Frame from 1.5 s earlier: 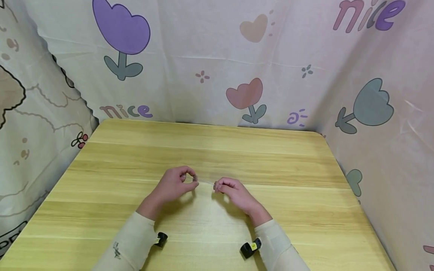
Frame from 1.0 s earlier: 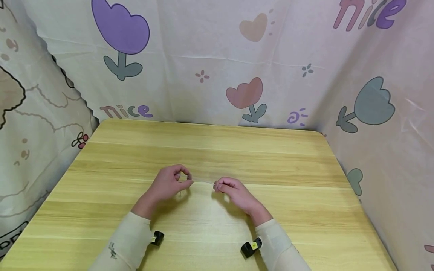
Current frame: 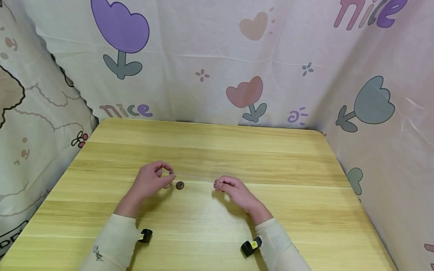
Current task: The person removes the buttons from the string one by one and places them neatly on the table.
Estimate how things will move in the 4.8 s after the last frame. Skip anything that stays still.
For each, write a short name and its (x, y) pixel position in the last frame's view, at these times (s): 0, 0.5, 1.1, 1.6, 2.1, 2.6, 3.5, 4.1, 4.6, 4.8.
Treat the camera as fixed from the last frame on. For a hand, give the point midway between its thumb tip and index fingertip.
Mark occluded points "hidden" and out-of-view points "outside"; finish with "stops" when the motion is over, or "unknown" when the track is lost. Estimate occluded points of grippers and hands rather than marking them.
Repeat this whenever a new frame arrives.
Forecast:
pink button: (172, 172) (163, 171) (154, 167) (147, 167) (150, 176) (153, 182) (154, 183) hidden hidden hidden
left hand: (168, 175) (159, 173) (149, 168) (143, 168) (145, 179) (148, 185) (149, 185) (157, 180) (171, 176) (179, 176)

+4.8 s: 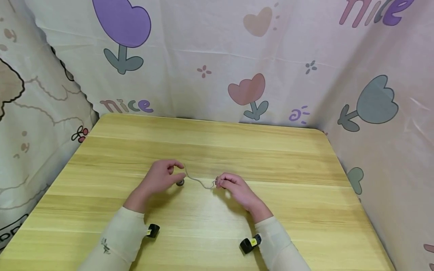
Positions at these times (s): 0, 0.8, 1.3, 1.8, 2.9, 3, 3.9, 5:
pink button: hidden hidden hidden hidden (216, 182) (215, 182) (200, 177) (181, 170)
left hand: (179, 174) (204, 184) (209, 185) (205, 184) (214, 186) (213, 187) (197, 181) (177, 172)

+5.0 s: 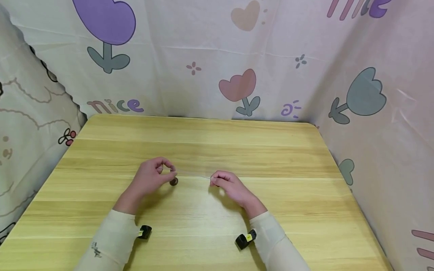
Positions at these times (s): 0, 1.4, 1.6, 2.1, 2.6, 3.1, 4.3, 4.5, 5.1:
pink button: (173, 170) (150, 164) (148, 164) (141, 161) (135, 161) (148, 173) (167, 190) (168, 191) (170, 192)
left hand: (169, 172) (145, 166) (143, 165) (135, 163) (130, 163) (143, 177) (163, 195) stops

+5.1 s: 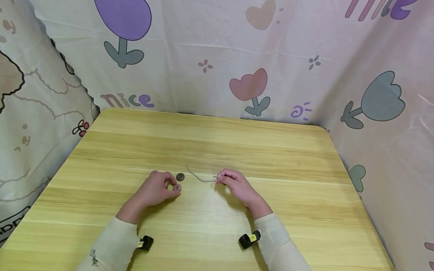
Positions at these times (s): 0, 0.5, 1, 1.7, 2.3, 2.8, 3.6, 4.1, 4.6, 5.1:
left hand: (172, 191) (172, 191) (171, 191) (179, 183) (197, 176) (206, 178) (209, 179) (207, 174) stops

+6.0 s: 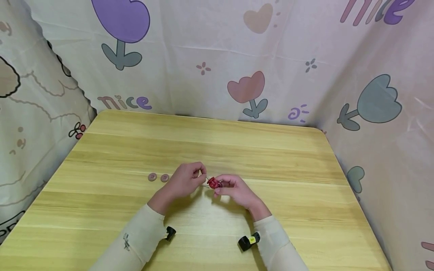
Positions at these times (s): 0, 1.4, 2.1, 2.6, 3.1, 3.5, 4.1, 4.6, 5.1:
red button: hidden hidden hidden (212, 184) (209, 183) (204, 179) (193, 174) (185, 170) (177, 166)
left hand: (201, 178) (202, 179) (203, 180) (207, 188) (205, 187) (200, 183) (190, 177) (181, 174) (173, 170)

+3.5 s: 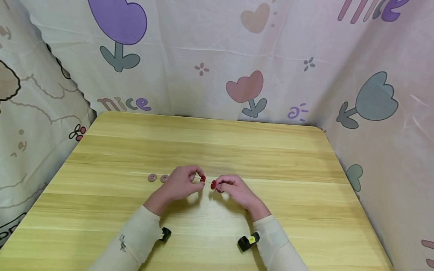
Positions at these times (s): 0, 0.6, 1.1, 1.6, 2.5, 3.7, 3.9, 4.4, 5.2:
red button: (203, 179) (192, 174) (184, 170) (176, 167) (166, 161) (149, 157) (147, 156) (139, 155) (148, 171)
left hand: (199, 183) (189, 178) (180, 174) (172, 170) (162, 165) (145, 159) (142, 158) (134, 158) (145, 175)

